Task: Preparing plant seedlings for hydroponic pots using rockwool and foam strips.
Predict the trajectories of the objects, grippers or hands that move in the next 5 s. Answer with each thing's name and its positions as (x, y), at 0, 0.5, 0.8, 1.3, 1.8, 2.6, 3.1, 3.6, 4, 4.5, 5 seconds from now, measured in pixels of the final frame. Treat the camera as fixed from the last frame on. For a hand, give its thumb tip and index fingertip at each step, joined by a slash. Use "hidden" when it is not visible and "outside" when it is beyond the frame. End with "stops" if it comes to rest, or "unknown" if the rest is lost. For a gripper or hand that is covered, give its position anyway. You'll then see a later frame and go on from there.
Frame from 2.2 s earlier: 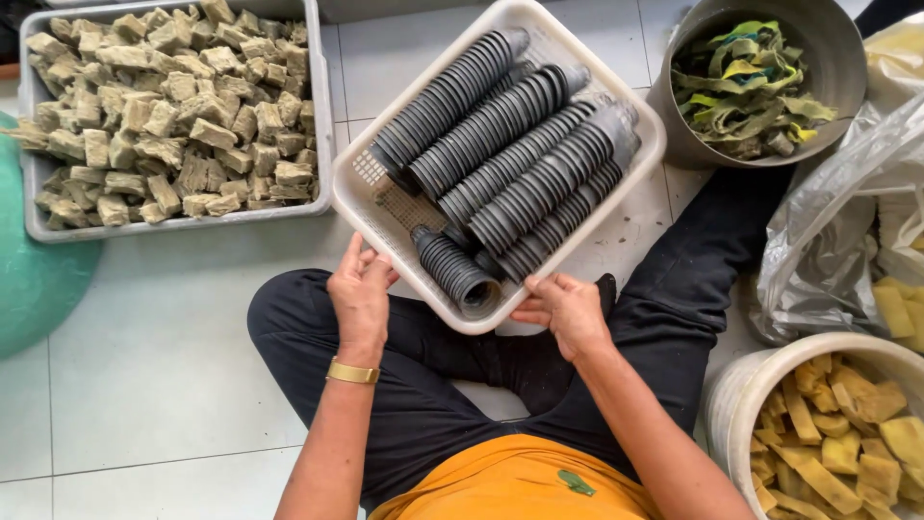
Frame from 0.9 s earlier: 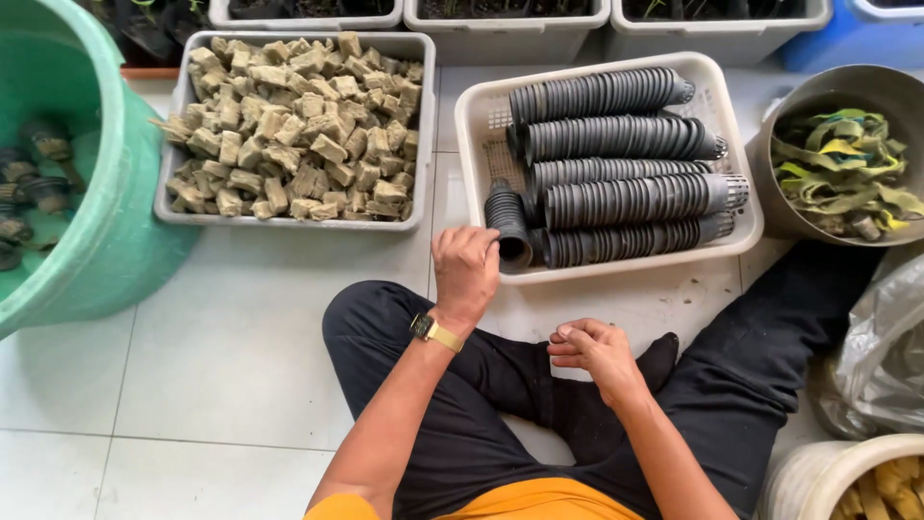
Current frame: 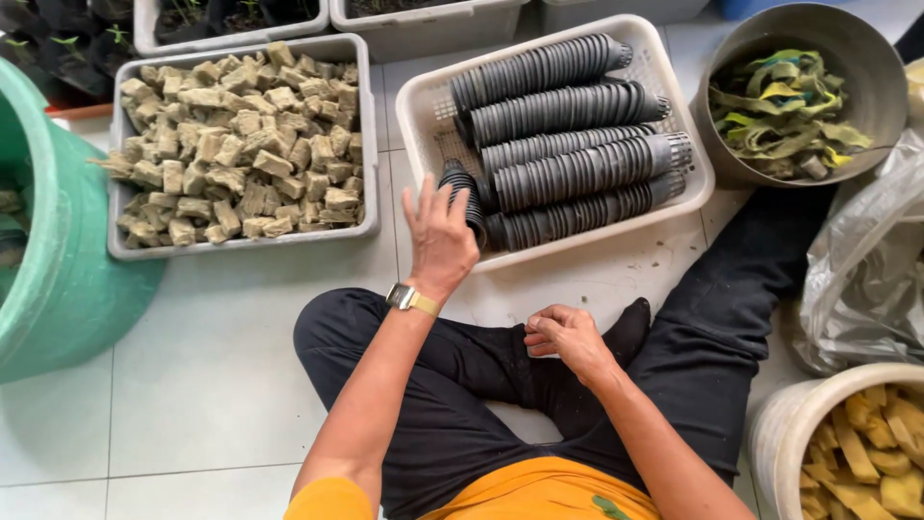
short stack of black net pots: (462, 199) (457, 185) (452, 211) (465, 255) (477, 261) (477, 247) stops
long stack of black net pots: (539, 74) (539, 74) (539, 74) (539, 74) (539, 74) (521, 64) (503, 49) (509, 20) (396, 134) (408, 153) (423, 193)
left hand: (461, 225)/(462, 188) (466, 214)/(476, 180) (449, 195)/(462, 195) (457, 244)/(478, 240) (504, 236)/(494, 197) (454, 114)/(453, 136) (469, 106)/(465, 112) (475, 81)/(455, 67) (408, 176)/(390, 159) (439, 168)/(419, 152) (469, 232)/(458, 211)
right hand: (535, 320)/(528, 323) (542, 321)/(535, 326) (542, 324)/(537, 327) (549, 315)/(544, 316) (709, 163)/(732, 140) (631, 57)/(639, 59) (592, 56)/(598, 57) (595, 29)/(597, 34) (453, 126)/(439, 138) (467, 146)/(458, 169) (488, 168)/(478, 157)

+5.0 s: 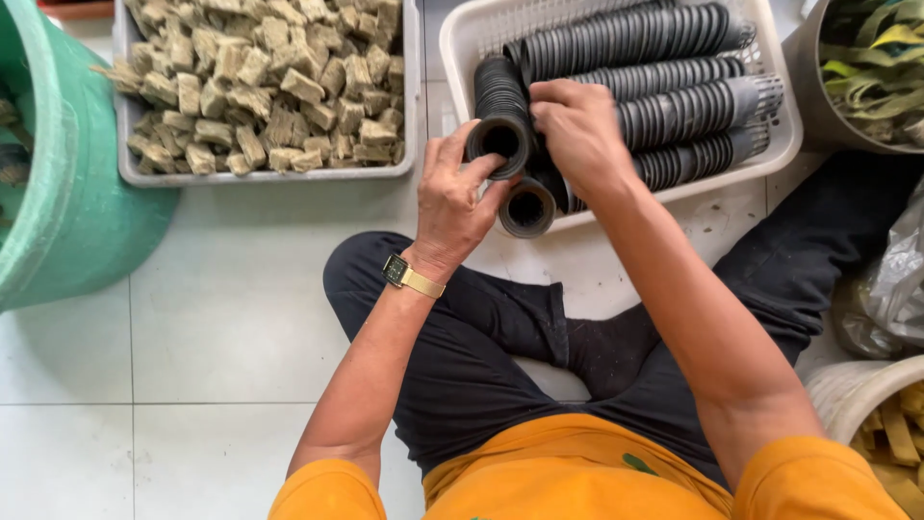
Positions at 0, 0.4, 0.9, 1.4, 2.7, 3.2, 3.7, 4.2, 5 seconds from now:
short stack of black net pots: (527, 205) (527, 205) (521, 186) (519, 194) (577, 228) (520, 182) (520, 179) (530, 189) (503, 172)
long stack of black net pots: (501, 116) (492, 108) (486, 97) (467, 90) (490, 115) (477, 76) (477, 72) (486, 74) (454, 58)
left hand: (511, 180)/(502, 155) (491, 176)/(478, 148) (492, 145)/(474, 121) (479, 137)/(461, 111) (515, 223)/(499, 177) (500, 183)/(488, 124) (508, 193)/(489, 117) (500, 179)/(482, 114) (439, 148)/(448, 107)
right hand: (537, 107)/(526, 94) (536, 197)/(556, 155) (525, 174)/(503, 166) (548, 186)/(501, 164) (593, 230)/(578, 187) (541, 187)/(532, 141) (531, 173)/(531, 131) (542, 198)/(550, 148) (521, 180)/(514, 131)

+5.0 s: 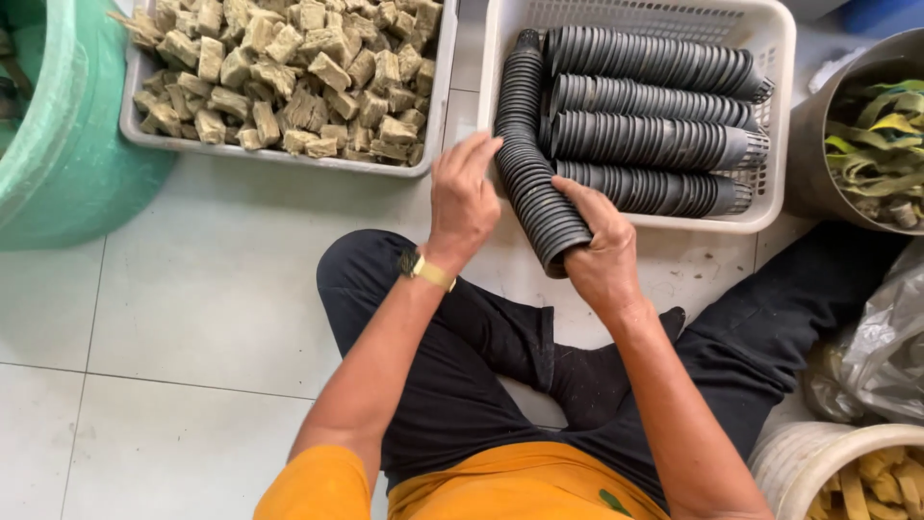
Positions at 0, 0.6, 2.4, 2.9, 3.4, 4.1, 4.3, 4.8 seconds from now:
short stack of black net pots: (549, 217) (562, 216) (567, 199) (544, 185) (542, 180) (569, 176) stops
long stack of black net pots: (520, 101) (526, 143) (549, 97) (545, 93) (536, 89) (582, 31) stops
left hand: (478, 175)/(495, 139) (540, 48)/(548, 42) unknown
right hand: (558, 222)/(559, 176) (568, 230)/(573, 174) (571, 202)/(570, 161) (570, 181)/(550, 153) (568, 181)/(557, 152) (588, 230)/(618, 180) (658, 272)/(679, 244) (688, 420)/(745, 333)

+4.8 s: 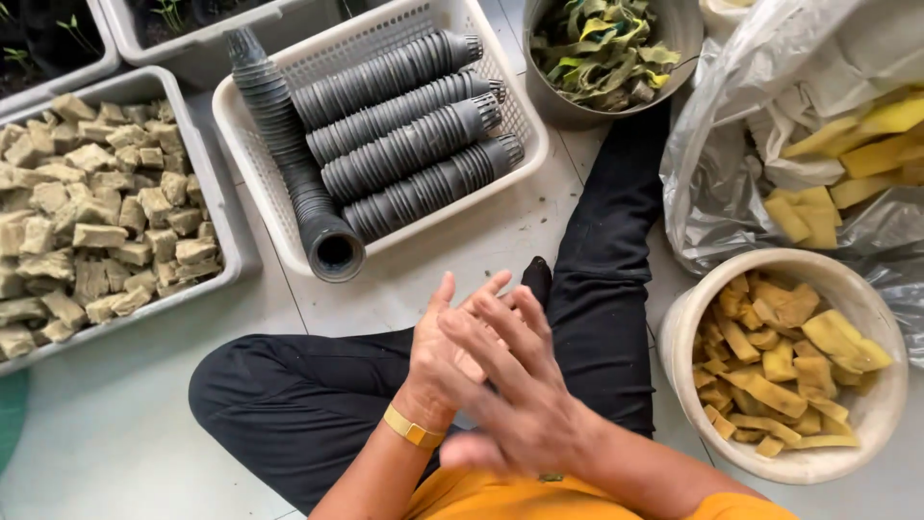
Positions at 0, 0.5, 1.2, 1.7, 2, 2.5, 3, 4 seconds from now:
olive green fabric strip: hidden hidden (654, 52) (526, 267) (510, 271) (499, 260) (476, 239) (442, 282)
left hand: (440, 276)/(511, 267) (558, 372)/(540, 300) (455, 338)/(449, 315) (520, 283)/(529, 283) (503, 292)/(515, 306) (464, 315)/(479, 331) (492, 308)/(507, 277) (425, 279)/(445, 265)
right hand: (448, 416)/(453, 318) (567, 192)/(535, 195) (665, 33)/(655, 20) (538, 265)/(528, 246) (524, 264)/(516, 254) (543, 210)/(538, 202) (534, 237)/(529, 226) (527, 259)/(530, 258)

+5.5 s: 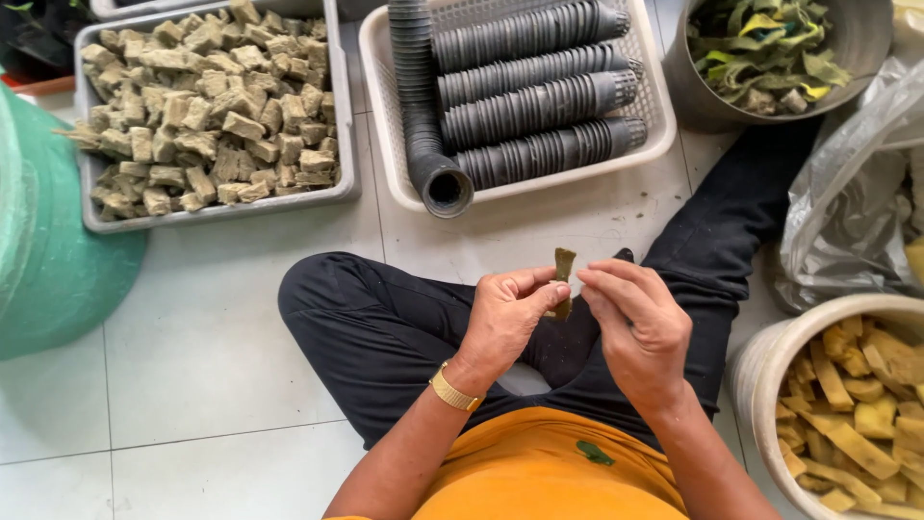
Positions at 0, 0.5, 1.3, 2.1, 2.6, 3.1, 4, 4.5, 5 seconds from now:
olive green fabric strip: (563, 283) (565, 290) (560, 276) (542, 273) (588, 287) (565, 325) (563, 322) (590, 311) (596, 304)
left hand: (563, 288)/(571, 274) (565, 300)/(572, 280) (562, 278)/(573, 288) (558, 284)/(556, 280) (583, 309)/(586, 295) (577, 304)/(579, 290) (570, 316)/(578, 301) (574, 323)/(580, 314) (577, 317)/(584, 303)
right hand: (588, 286)/(591, 267) (633, 271)/(632, 264) (576, 302)/(581, 287) (629, 275)/(636, 274) (595, 304)/(592, 291) (616, 284)/(617, 273) (640, 266)/(643, 267) (646, 282)/(643, 274) (610, 299)/(602, 285)

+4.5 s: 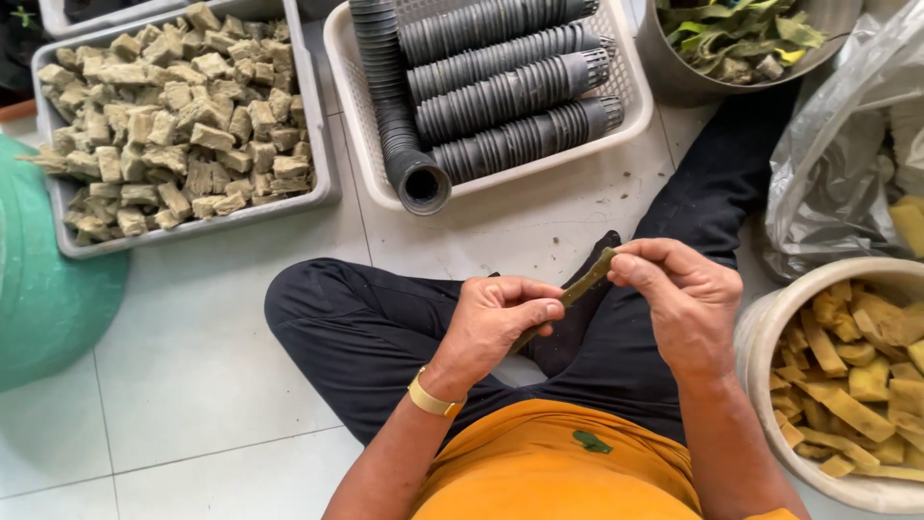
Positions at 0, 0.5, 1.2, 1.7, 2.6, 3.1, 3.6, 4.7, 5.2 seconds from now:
olive green fabric strip: (569, 295) (575, 287) (573, 286) (565, 313) (580, 311) (578, 300) (575, 313) (560, 316) (573, 301)
left hand: (554, 308)/(560, 298) (557, 301)/(562, 287) (564, 276)/(570, 282) (560, 282)/(569, 282) (580, 292)/(585, 283) (573, 283)/(580, 281) (579, 300)/(585, 278) (569, 289)/(571, 289) (573, 290)/(571, 285)
right hand: (623, 261)/(619, 253) (589, 280)/(580, 267) (589, 279)/(586, 258) (589, 280)/(577, 269) (606, 274)/(599, 267) (591, 283)/(589, 263) (588, 284)/(593, 260) (594, 282)/(590, 266) (589, 288)/(583, 275)

